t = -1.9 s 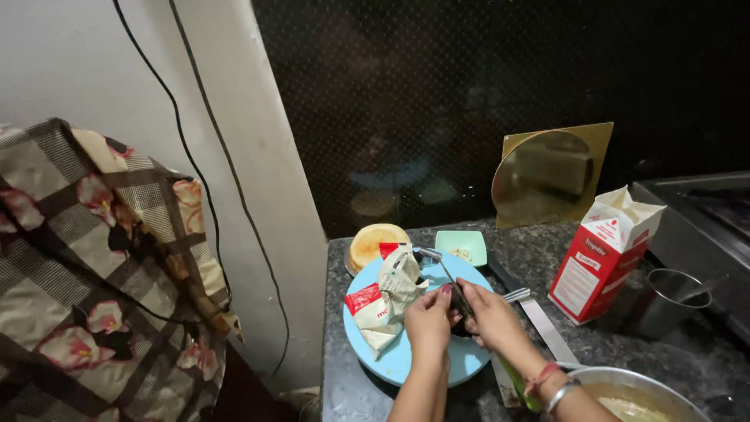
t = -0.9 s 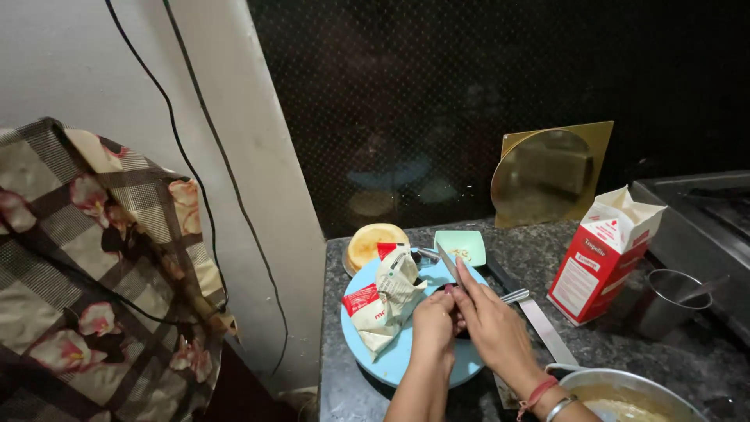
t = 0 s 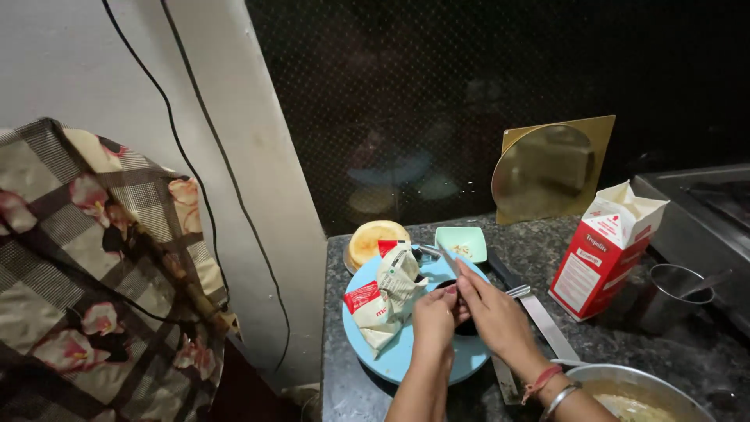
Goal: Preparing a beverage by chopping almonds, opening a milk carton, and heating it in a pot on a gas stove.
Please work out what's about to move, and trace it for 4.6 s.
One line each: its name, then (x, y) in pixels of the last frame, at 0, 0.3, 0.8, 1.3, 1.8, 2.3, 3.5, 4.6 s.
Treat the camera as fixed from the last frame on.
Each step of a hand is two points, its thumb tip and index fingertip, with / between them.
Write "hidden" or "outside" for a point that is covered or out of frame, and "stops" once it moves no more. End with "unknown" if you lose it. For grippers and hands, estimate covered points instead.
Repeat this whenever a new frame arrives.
green-handled knife: (471, 293) (471, 295) (478, 309) (489, 326) (489, 325) (495, 331) (479, 295) (495, 317)
dark chocolate piece: hidden hidden hidden (458, 298) (459, 298) hidden hidden (466, 285)
left hand: (453, 289)/(464, 286) (456, 293)/(469, 289) (454, 295)/(467, 290) (447, 288)/(449, 288) (452, 283)/(458, 285) (460, 284)/(464, 284) (460, 292)/(469, 288) (456, 294)/(454, 282)
right hand: (461, 282)/(458, 261) (462, 286)/(459, 261) (458, 286)/(455, 271) (471, 284)/(457, 291) (473, 290)/(456, 287) (471, 296)/(458, 275) (466, 280)/(468, 263) (478, 276)/(460, 274)

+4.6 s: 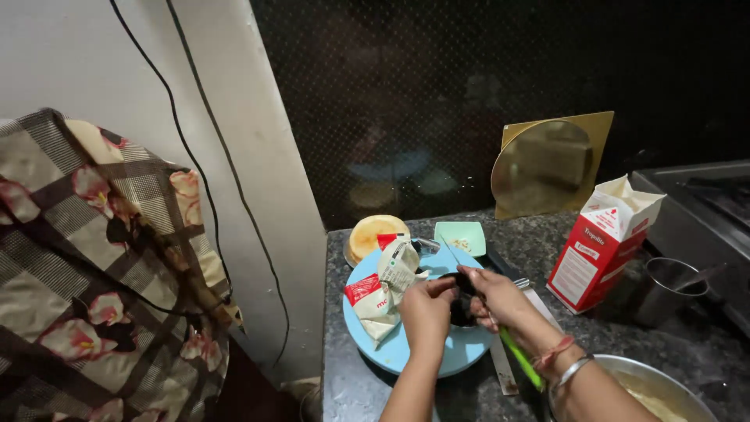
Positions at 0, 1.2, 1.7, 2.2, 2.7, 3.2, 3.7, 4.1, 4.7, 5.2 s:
green-handled knife: (490, 314) hidden hidden hidden (545, 282) (543, 274) (527, 286) (543, 278) (545, 297) hidden
steel spoon: (518, 284) (485, 294) (477, 292) (488, 277) (483, 277) (492, 276) (479, 284) (481, 274) (478, 292) (479, 274)
dark chocolate piece: (462, 282) (501, 276) (502, 287) (525, 278) (532, 275) (540, 272) (517, 272) (535, 273) (532, 272) (520, 267)
left hand: (452, 292)/(450, 280) (440, 292)/(435, 269) (426, 302)/(427, 289) (427, 303)/(424, 284) (425, 301)/(421, 285) (433, 300)/(419, 282) (453, 312)/(430, 288) (450, 308)/(431, 282) (443, 312)/(427, 284) (441, 305)/(431, 282)
right hand: (473, 273)/(456, 272) (495, 290)/(495, 275) (485, 291)/(484, 291) (508, 281)/(502, 274) (511, 278)/(502, 271) (520, 272)/(511, 266) (502, 268)/(499, 270) (515, 268)/(504, 266) (508, 274)/(497, 275) (497, 267)/(492, 264)

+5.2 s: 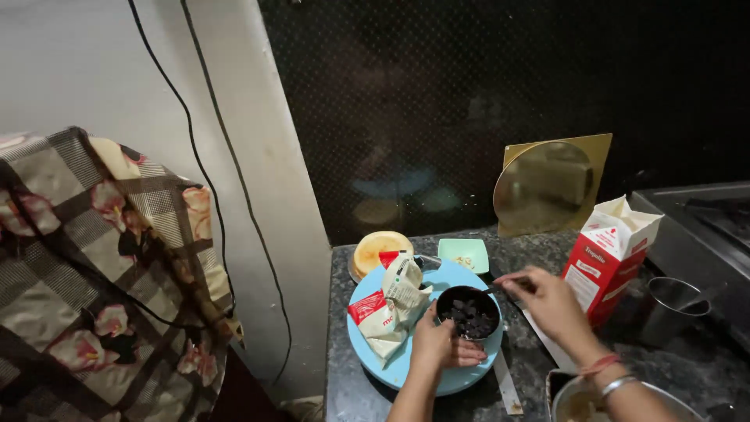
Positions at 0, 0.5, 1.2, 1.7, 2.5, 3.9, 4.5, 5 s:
green-handled knife: hidden hidden (536, 275) hidden hidden (482, 266) (468, 278) (464, 279)
dark chocolate piece: (526, 284) (535, 287) (519, 269) (403, 276) hidden (445, 273) (449, 283) (451, 286)
left hand: (447, 321)/(436, 297) (452, 322)/(434, 298) (409, 302)/(392, 290) (400, 323)/(368, 292) (392, 321)/(362, 300) (440, 265)/(451, 268) (443, 276)/(446, 282) (445, 278)/(447, 286)
right hand: (503, 283)/(498, 280) (511, 295)/(505, 297) (503, 290)/(525, 259) (409, 287)/(411, 283) (402, 299)/(402, 296) (453, 269)/(457, 269) (460, 273)/(457, 255) (459, 274)/(454, 252)

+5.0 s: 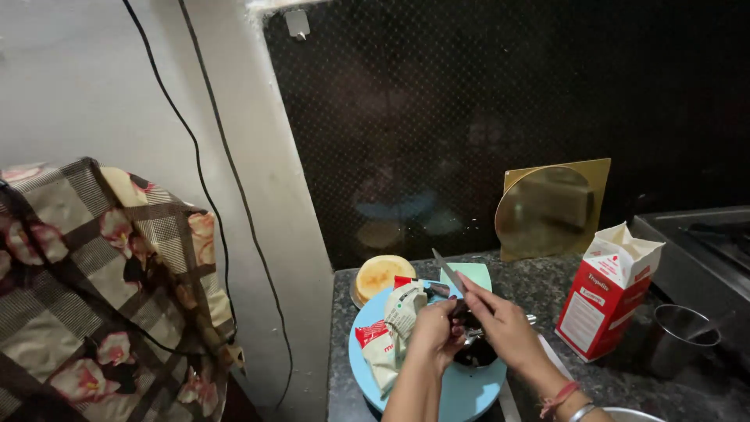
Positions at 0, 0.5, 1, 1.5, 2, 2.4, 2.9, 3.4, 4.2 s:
green-handled knife: (472, 301) (472, 298) (493, 342) (492, 343) (472, 318) (465, 317) (482, 345) (475, 326) (488, 343)
left hand: (453, 299)/(454, 308) (457, 298)/(459, 307) (444, 300)/(452, 308) (442, 303)/(448, 304) (443, 306)/(453, 313) (443, 306)/(445, 320) (443, 310)/(447, 319) (446, 311)/(448, 322) (445, 313)/(454, 322)
right hand: (467, 297)/(462, 274) (465, 294)/(461, 269) (469, 294)/(452, 286) (478, 305)/(466, 294) (453, 308)/(461, 276) (448, 311)/(452, 283) (466, 305)/(458, 293) (450, 317)/(461, 281) (471, 300)/(460, 293)

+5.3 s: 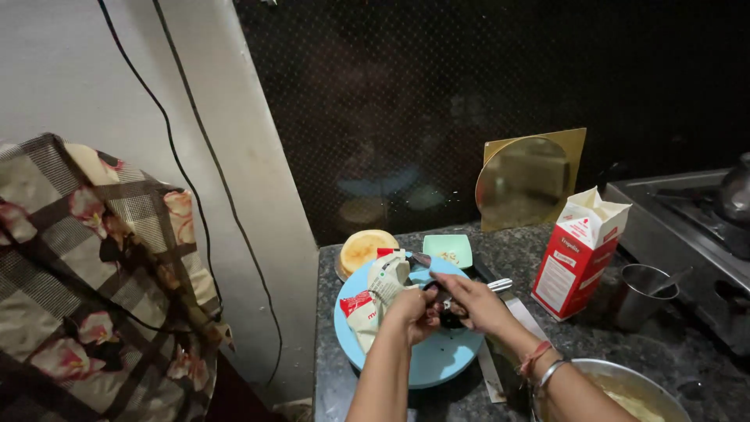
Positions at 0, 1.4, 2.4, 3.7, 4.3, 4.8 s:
green-handled knife: (480, 321) (482, 324) (470, 269) (584, 386) (611, 368) (611, 368)
small steel bowl of chocolate: (446, 306) (446, 306) (459, 300) (505, 288) (684, 224) outside
steel spoon: (492, 287) (492, 287) (492, 287) (575, 280) outside outside
dark chocolate piece: (430, 291) (444, 282) hidden hidden hidden hidden
left hand: (431, 290)/(433, 296) (436, 276)/(434, 285) (440, 308)/(407, 296) (472, 288)/(464, 273) (617, 218)/(605, 209) (697, 160)/(688, 169)
right hand: (449, 279)/(432, 275) (456, 277)/(440, 273) (457, 277)/(460, 264) (592, 418)/(580, 388) (713, 258)/(713, 259) outside

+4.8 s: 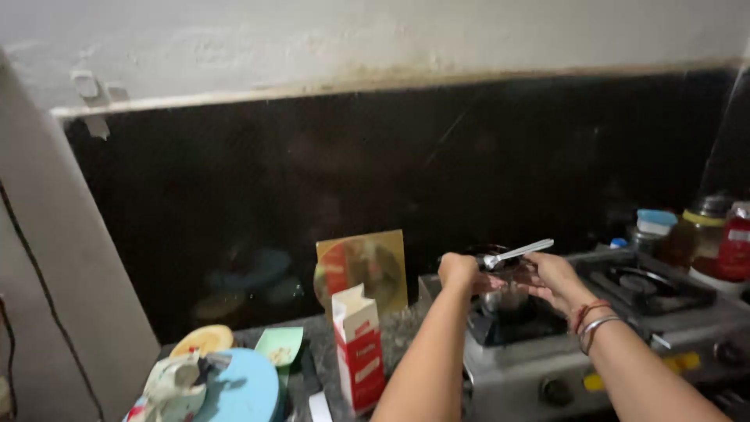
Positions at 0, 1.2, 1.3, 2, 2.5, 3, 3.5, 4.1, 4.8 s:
small steel bowl of chocolate: (498, 265) (506, 263) (513, 256) (559, 254) (568, 262) (563, 256) stops
steel spoon: (518, 251) (540, 246) (548, 239) (595, 243) (577, 254) (589, 248) stops
round steel pot: (504, 297) (503, 301) (510, 294) (555, 292) (567, 295) (563, 284) stops
black and steel gas lighter: (639, 326) (639, 326) (639, 326) (639, 326) (639, 326) (592, 308) (619, 325) (572, 318) (561, 321)
left hand: (469, 260)/(469, 266) (484, 259)/(496, 259) (490, 248)/(499, 254) (540, 251)/(544, 261) (542, 260)/(547, 275) (529, 340)/(526, 350) (540, 399)/(537, 395) (534, 382)/(534, 382) (553, 384)/(539, 392)
right hand: (527, 253)/(516, 260) (520, 257)/(512, 264) (527, 251)/(519, 258) (568, 255)/(564, 261) (578, 254)/(569, 259) (597, 332)/(588, 317) (598, 312)/(593, 319) (549, 303)/(531, 308) (531, 306)/(519, 305)

